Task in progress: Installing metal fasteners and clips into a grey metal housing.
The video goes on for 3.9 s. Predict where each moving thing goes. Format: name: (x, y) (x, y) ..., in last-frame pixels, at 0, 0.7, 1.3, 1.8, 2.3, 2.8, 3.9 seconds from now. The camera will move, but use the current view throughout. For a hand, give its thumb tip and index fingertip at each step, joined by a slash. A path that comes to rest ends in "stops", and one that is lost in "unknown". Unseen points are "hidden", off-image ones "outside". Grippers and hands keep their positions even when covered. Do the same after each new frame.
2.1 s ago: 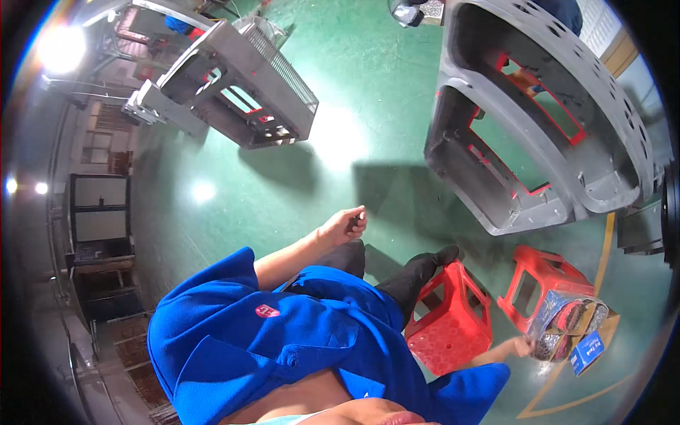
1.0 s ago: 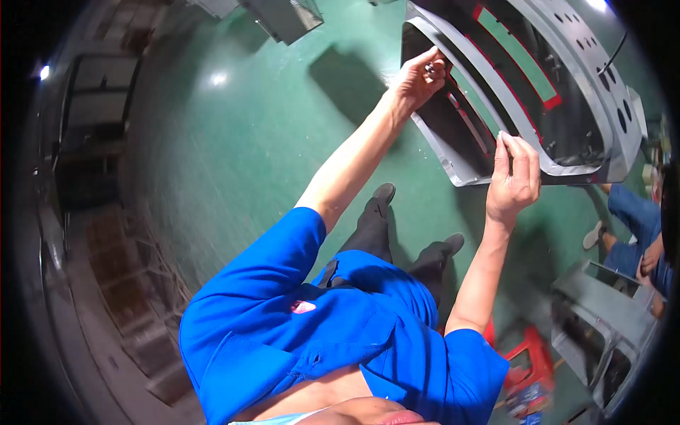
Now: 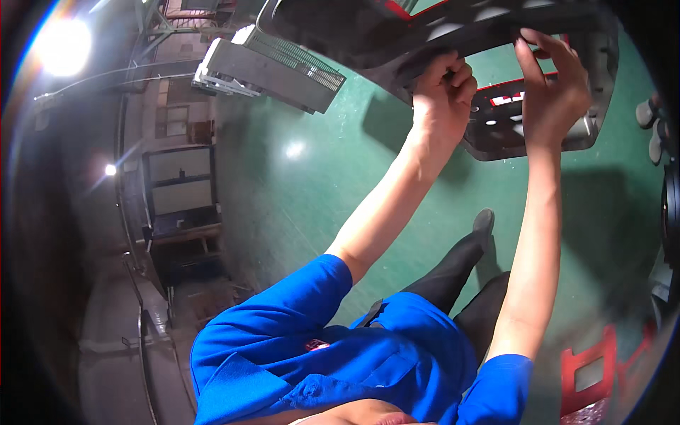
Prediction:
grey metal housing with red-edged openings: (473, 58) (414, 31) (423, 35) (464, 54) (479, 81) stops
handful of small metal fasteners: (450, 76) hidden hidden hidden (591, 345) hidden hidden
left hand: (450, 54)/(446, 65) (438, 62)/(441, 73) (432, 77)/(437, 91) (493, 148)/(503, 137) (606, 341)/(606, 338) (628, 362)/(625, 365) unknown
right hand: (519, 40)/(526, 31) (471, 15)/(472, 9) (457, 29)/(460, 25) (531, 214)/(535, 209) (596, 347)/(602, 341) unknown

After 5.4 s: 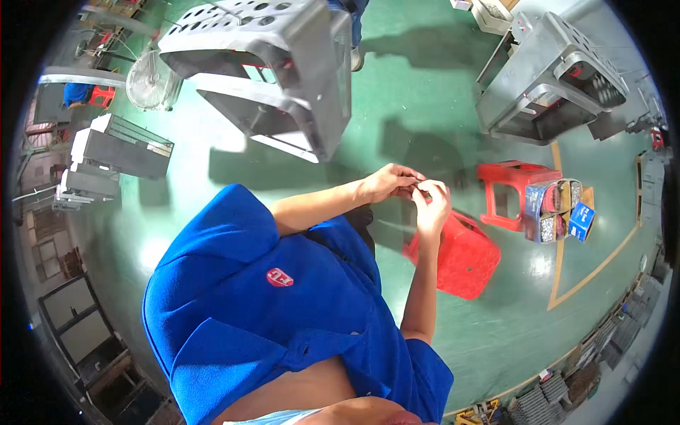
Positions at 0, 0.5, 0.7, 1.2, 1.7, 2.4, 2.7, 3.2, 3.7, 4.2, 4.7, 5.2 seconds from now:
grey metal housing with red-edged openings: (547, 83) (547, 83) (547, 83) (547, 83) (526, 143) (515, 149) (518, 150) (520, 140) (520, 143) (526, 146) stops
handful of small metal fasteners: (410, 189) hidden hidden hidden (450, 155) hidden hidden hidden hidden hidden hidden (487, 220)
left hand: (416, 179)/(425, 182) (420, 149)/(427, 149) (427, 147)/(434, 147) (455, 127)/(458, 126) (448, 147)/(450, 146) (457, 157)/(455, 154) (462, 163)/(459, 159) (464, 177)/(461, 172) (461, 190)/(460, 186) (486, 208)/(483, 204) (496, 216)/(495, 214) (490, 214)/(491, 211)
right hand: (415, 192)/(422, 189) (467, 174)/(470, 176) (471, 160)/(472, 160) (455, 150)/(455, 149) (462, 146)/(464, 138) (466, 162)/(466, 151) (467, 166)/(466, 157) (470, 169)/(466, 159) (475, 176)/(473, 160) (487, 213)/(485, 209) (497, 211)/(495, 209) (520, 198)/(521, 196)

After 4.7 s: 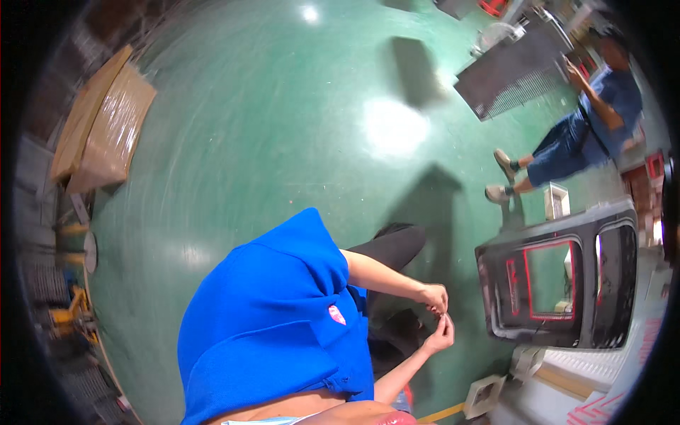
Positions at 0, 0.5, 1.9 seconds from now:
grey metal housing with red-edged openings: (558, 282) (558, 282) (553, 262)
left hand: (441, 313)/(441, 314) (438, 308)/(438, 311) (407, 290)/(406, 295)
right hand: (443, 317)/(445, 314) (471, 338)/(474, 339) (480, 305)/(483, 302)

